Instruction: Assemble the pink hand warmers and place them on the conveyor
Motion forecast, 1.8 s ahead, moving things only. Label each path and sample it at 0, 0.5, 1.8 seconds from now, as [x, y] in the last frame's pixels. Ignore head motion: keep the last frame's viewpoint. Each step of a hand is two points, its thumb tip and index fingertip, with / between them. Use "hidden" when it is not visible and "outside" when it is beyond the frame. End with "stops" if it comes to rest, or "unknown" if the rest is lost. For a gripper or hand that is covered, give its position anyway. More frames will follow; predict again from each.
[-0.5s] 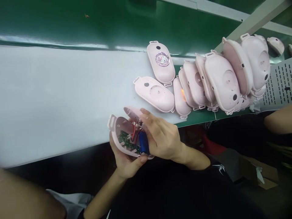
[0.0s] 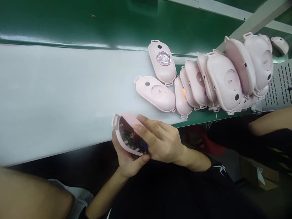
left hand: [142, 153]/[118, 126] [146, 155]/[118, 127] [153, 157]/[120, 128]
right hand: [143, 138]/[128, 128] [144, 140]/[133, 133] [152, 135]/[141, 131]

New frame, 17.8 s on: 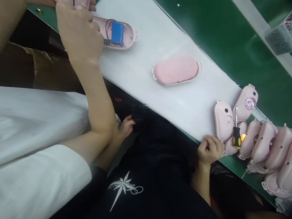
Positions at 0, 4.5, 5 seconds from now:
right hand: [208, 139]/[204, 138] [208, 145]/[201, 143] [207, 143]/[201, 141]

